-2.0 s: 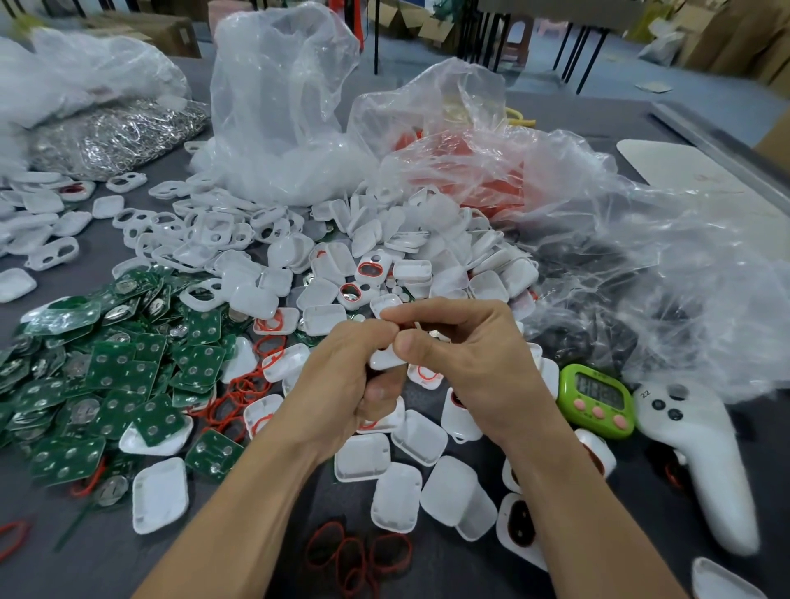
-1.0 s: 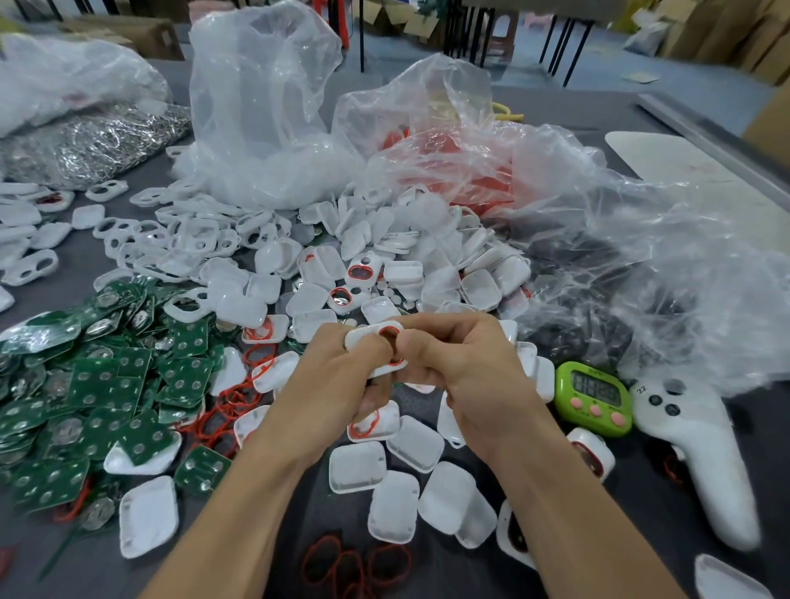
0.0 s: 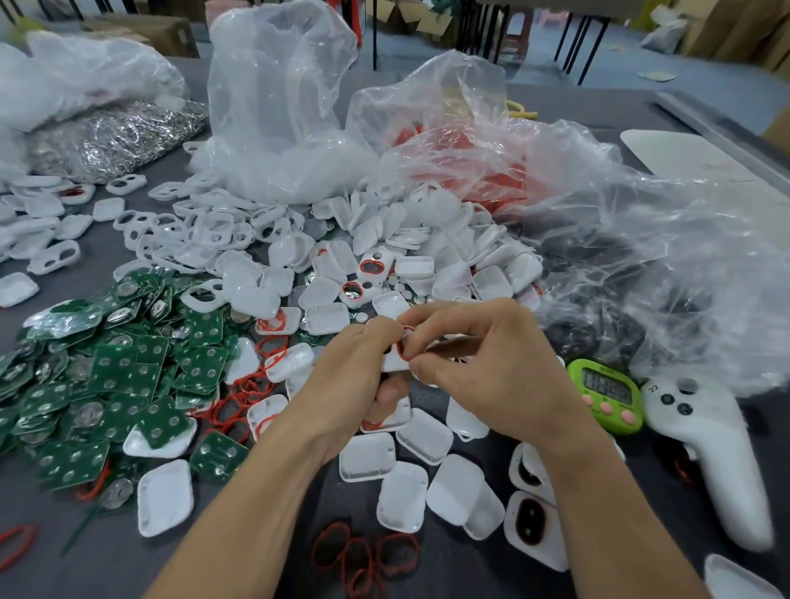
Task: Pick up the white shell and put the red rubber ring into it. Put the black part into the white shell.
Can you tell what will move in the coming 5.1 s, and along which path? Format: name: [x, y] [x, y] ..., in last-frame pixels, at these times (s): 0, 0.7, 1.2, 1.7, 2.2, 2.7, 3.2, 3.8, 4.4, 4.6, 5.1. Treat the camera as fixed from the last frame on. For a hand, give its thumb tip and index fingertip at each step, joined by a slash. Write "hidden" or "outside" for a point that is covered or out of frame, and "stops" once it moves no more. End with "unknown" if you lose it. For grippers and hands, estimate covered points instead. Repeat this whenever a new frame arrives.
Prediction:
white shell with oval opening: [396, 356] [424, 310] [412, 325] [408, 320] [416, 322] [302, 297] [358, 317] [374, 328] [376, 329] [380, 332] [387, 331]
red rubber ring: [405, 343] [420, 311] [412, 321] [410, 315] hidden hidden hidden hidden hidden hidden hidden
left hand: [395, 335]/[410, 362] [397, 303]/[390, 287] [406, 327]/[414, 303] [402, 318]/[403, 293] [407, 317]/[409, 291] [311, 282]/[311, 278] [374, 330]/[380, 298] [387, 339]/[401, 309] [389, 339]/[404, 311] [393, 344]/[409, 314] [398, 345]/[415, 314]
right hand: [419, 362]/[406, 360] [416, 331]/[403, 305] [418, 329]/[415, 304] [416, 311]/[410, 295] [418, 312]/[414, 284] [463, 301]/[445, 282] [569, 377]/[542, 370] [524, 346]/[496, 344] [501, 389]/[507, 389] [500, 395]/[489, 391] [475, 402]/[473, 383]

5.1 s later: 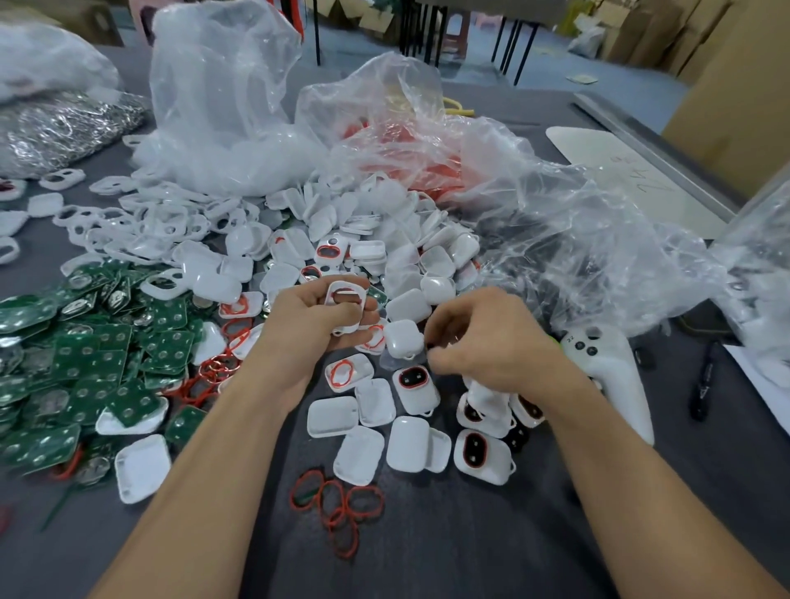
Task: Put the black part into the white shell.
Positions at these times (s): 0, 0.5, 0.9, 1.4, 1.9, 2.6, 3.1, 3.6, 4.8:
white shell with oval opening: [346, 306] [339, 294] [343, 300] [361, 303] [366, 296] [349, 290] [380, 307] [370, 305] [359, 312]
black oval part: hidden [384, 303] [378, 281] [365, 302] [371, 310] [367, 306] [379, 294] [367, 298] [357, 300]
left hand: [356, 318]/[370, 289] [377, 295]/[373, 271] [322, 265]/[358, 275] [345, 289]/[366, 290] [376, 315]/[383, 281] [354, 304]/[342, 257] [372, 305]/[393, 280] [369, 300]/[375, 289] [358, 316]/[367, 288]
right hand: [425, 359]/[423, 344] [387, 302]/[368, 293] [386, 289]/[378, 274] [376, 289]/[367, 282] [385, 286]/[379, 284] [382, 295]/[379, 302] [393, 282]/[392, 291] [378, 284]/[389, 296] [369, 301]/[377, 305]

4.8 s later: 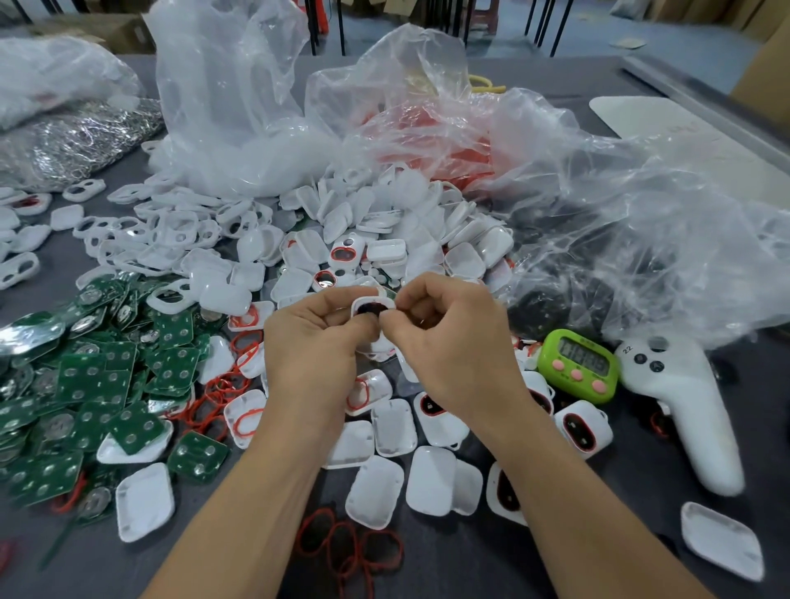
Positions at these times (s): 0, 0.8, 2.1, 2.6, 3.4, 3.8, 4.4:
white shell with oval opening: [374, 324] [362, 327] [386, 306] [388, 310] [391, 308] [388, 304] [265, 271]
black oval part: [372, 310] [365, 312] [375, 305] [383, 312] [384, 311] [373, 304] [257, 262]
left hand: [375, 326]/[382, 296] [366, 310]/[386, 307] [400, 340]/[382, 289] [409, 326]/[383, 289] [422, 329]/[382, 296] [404, 346]/[384, 288] [251, 277]/[293, 259]
right hand: [385, 311]/[395, 315] [477, 322]/[466, 331] [410, 299]/[406, 297] [406, 296]/[408, 305] [400, 294]/[412, 296] [425, 280]/[421, 307] [392, 279]/[372, 274]

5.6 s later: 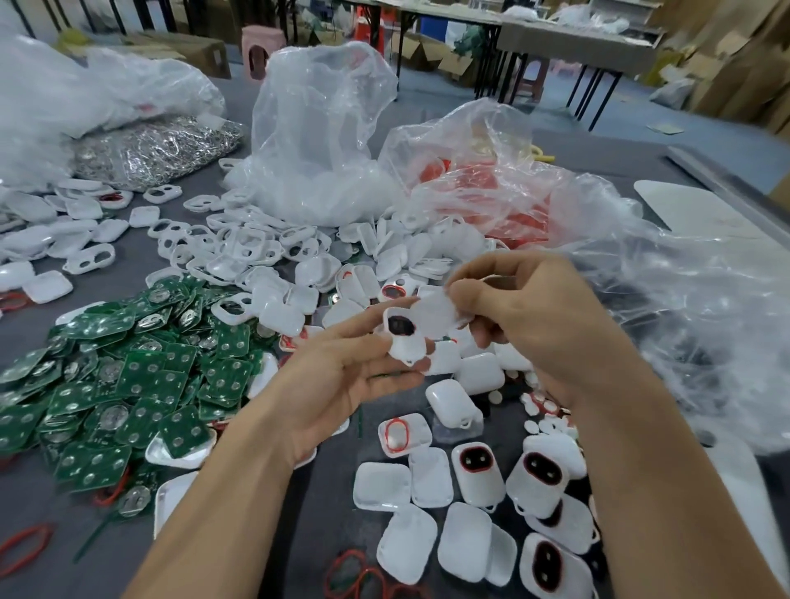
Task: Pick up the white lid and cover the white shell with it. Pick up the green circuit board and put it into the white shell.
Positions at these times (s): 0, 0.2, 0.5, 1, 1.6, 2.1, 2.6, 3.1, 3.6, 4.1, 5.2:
white shell with oval opening: [404, 335] [413, 346] [424, 362] [410, 356] [407, 359] [416, 344] [378, 313] [214, 268] [241, 275] [390, 338] [409, 349]
translucent white lid: [434, 314] [433, 348] [426, 357] [410, 354] [407, 357] [416, 341] [378, 312] [214, 267] [241, 274] [390, 337] [402, 343]
left hand: [403, 344]/[420, 307] [407, 355]/[433, 315] [408, 361]/[439, 331] [408, 367]/[433, 333] [408, 347]/[429, 341] [403, 326]/[437, 325] [364, 307]/[401, 288] [186, 264]/[230, 247] [214, 273]/[258, 254] [380, 334]/[406, 311] [407, 362]/[427, 319]
right hand: [450, 292]/[449, 298] [428, 316]/[422, 316] [412, 328]/[406, 325] [445, 305]/[443, 300] [412, 333]/[415, 328] [419, 327]/[433, 303] [422, 308]/[414, 307] [240, 348]/[230, 344] [288, 321]/[275, 309] [437, 336]/[448, 322] [434, 339]/[436, 337]

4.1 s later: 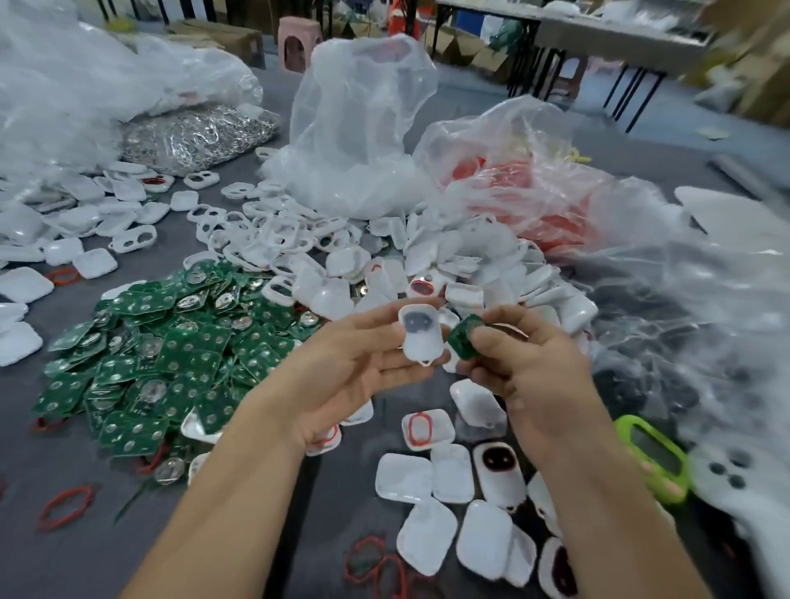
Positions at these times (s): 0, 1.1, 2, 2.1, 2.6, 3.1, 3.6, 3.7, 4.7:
white shell with oval opening: [421, 333] [439, 346] [442, 352] [442, 353] [440, 352] [439, 364] [442, 360] [441, 363] [439, 367]
green circuit board: [465, 336] [453, 344] [443, 351] [442, 352] [440, 351] [438, 358] stops
left hand: [412, 329]/[438, 308] [436, 359]/[459, 317] [436, 367]/[454, 325] [436, 366]/[454, 326] [430, 363]/[456, 326] [440, 369]/[459, 341] [438, 363]/[458, 335] [435, 361]/[457, 337] [436, 383]/[452, 342]
right hand: [468, 335]/[480, 322] [465, 338]/[468, 336] [450, 339]/[454, 330] [448, 341]/[453, 330] [443, 342]/[458, 336] [439, 351]/[455, 352] [462, 348]/[462, 341] [456, 361]/[454, 348] [446, 373]/[450, 350]

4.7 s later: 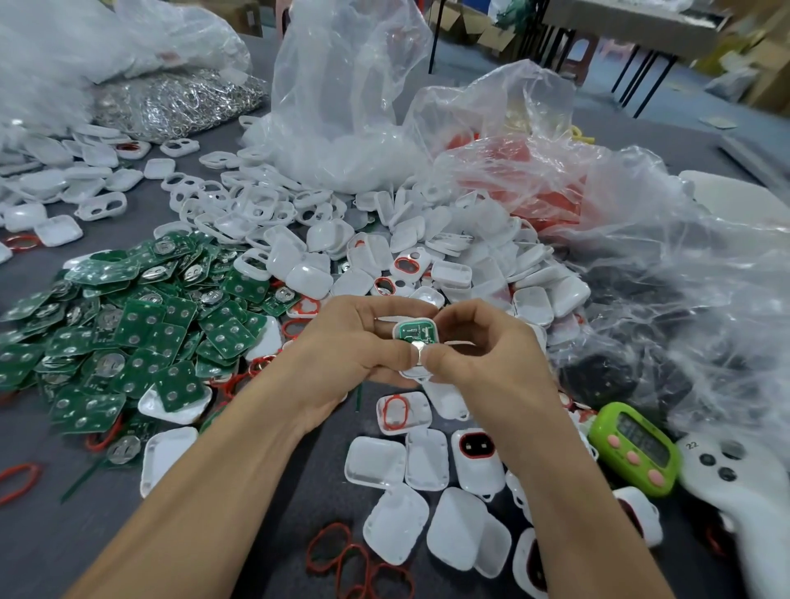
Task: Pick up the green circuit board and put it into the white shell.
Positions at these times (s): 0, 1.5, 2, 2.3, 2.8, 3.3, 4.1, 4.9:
left hand: [414, 364]/[432, 321] [416, 329]/[430, 318] [421, 339]/[439, 322] [427, 348]/[442, 322] [422, 344]/[443, 331] [430, 349]/[445, 329] [407, 351]/[451, 331] [413, 340]/[446, 323]
right hand: [423, 353]/[428, 329] [452, 329]/[434, 330] [441, 342]/[437, 335] [440, 343]/[437, 336] [433, 346]/[434, 345] [427, 347]/[432, 345] [431, 340]/[431, 335] [425, 347]/[424, 330]

